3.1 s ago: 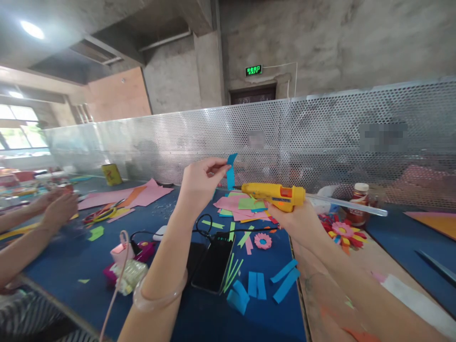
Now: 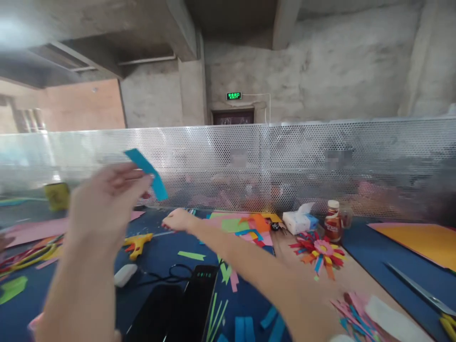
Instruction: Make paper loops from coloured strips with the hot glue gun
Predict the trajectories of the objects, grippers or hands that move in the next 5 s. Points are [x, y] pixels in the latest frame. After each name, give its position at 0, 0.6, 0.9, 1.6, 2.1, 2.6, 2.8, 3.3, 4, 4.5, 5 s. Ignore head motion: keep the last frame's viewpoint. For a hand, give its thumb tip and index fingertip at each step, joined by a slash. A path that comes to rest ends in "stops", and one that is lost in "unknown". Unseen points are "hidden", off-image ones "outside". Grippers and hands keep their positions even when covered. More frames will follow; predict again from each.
blue paper strip: [148, 171] [253, 228] [269, 244] [277, 241] [270, 240] [266, 238] stops
left hand: [154, 178]/[146, 167] [251, 223]/[259, 221] [264, 234]/[272, 232] [272, 239]/[273, 235] [267, 240]/[271, 236] [266, 235]/[264, 236] stops
right hand: [168, 210]/[170, 212] [275, 210]/[275, 227] [274, 234]/[280, 246] [280, 233]/[283, 241] [274, 234]/[273, 234] [268, 235]/[267, 238] stops

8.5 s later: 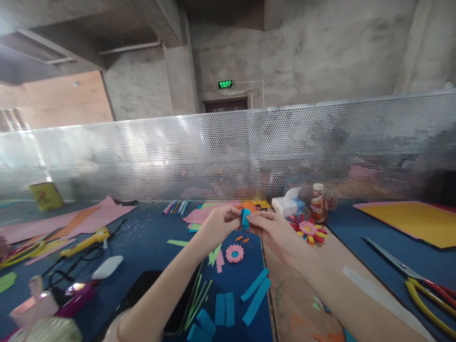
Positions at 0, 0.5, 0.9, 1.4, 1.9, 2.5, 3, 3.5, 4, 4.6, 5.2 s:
blue paper strip: [245, 219] [246, 220] [245, 219] [245, 219] [244, 219] [243, 218] [243, 215] [248, 219] [260, 213] [261, 213] [262, 220]
left hand: [242, 223]/[248, 218] [242, 222]/[247, 218] [242, 221]/[247, 218] [241, 219]/[246, 217] [242, 219]/[246, 218] [241, 219]/[247, 215] [247, 217]/[250, 220] [254, 224]/[257, 218] [251, 207]/[253, 202] [248, 216]/[253, 218] [251, 219]/[258, 226]
right hand: [248, 216]/[247, 220] [248, 217]/[249, 222] [247, 218]/[248, 221] [246, 220]/[248, 222] [246, 221]/[247, 222] [248, 217]/[247, 215] [253, 221]/[245, 212] [258, 217]/[249, 215] [265, 208]/[262, 206] [266, 214]/[263, 212] [267, 219]/[269, 217]

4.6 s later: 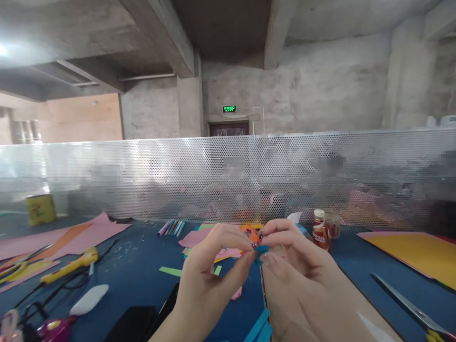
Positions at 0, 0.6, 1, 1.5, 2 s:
blue paper strip: [261, 250] [263, 258] [265, 261] [266, 264] [263, 272]
left hand: [249, 251]/[254, 255] [252, 256]/[259, 266] [256, 260]/[263, 266] [254, 262]/[264, 253] [251, 260]/[271, 263]
right hand: [267, 253]/[264, 250] [268, 259]/[270, 256] [269, 261]/[273, 257] [274, 270]/[283, 265] [258, 285]/[259, 266]

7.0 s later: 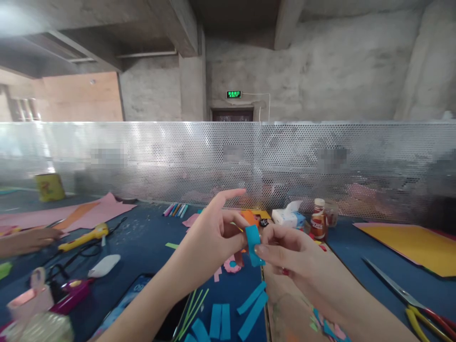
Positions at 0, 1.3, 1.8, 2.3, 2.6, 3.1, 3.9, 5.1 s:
blue paper strip: [254, 244] [241, 228] [241, 228] [242, 228] [239, 223] [242, 226] [250, 231] [239, 224]
left hand: [255, 236]/[247, 192] [238, 223]/[232, 182] [240, 219]/[232, 181] [240, 220]/[234, 185] [236, 214]/[232, 183] [237, 219]/[236, 187] [242, 227]/[252, 201] [229, 217]/[239, 192]
right hand: [253, 245]/[267, 252] [259, 243]/[261, 259] [268, 237]/[269, 248] [267, 240]/[274, 260] [269, 245]/[265, 243] [271, 232]/[255, 236] [249, 240]/[257, 253] [259, 224]/[247, 249]

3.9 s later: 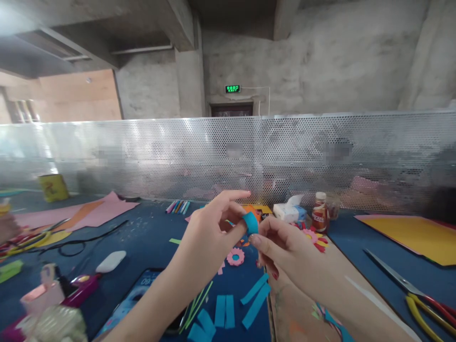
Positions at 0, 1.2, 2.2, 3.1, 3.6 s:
blue paper strip: [252, 224] [240, 218] [243, 220] [240, 216] [243, 219]
left hand: [244, 221]/[252, 195] [230, 211]/[240, 186] [232, 212]/[241, 186] [228, 211]/[235, 185] [230, 212]/[239, 186]
right hand: [251, 234]/[259, 246] [260, 217]/[249, 242] [251, 230]/[247, 243] [247, 231]/[242, 238] [248, 231]/[243, 245]

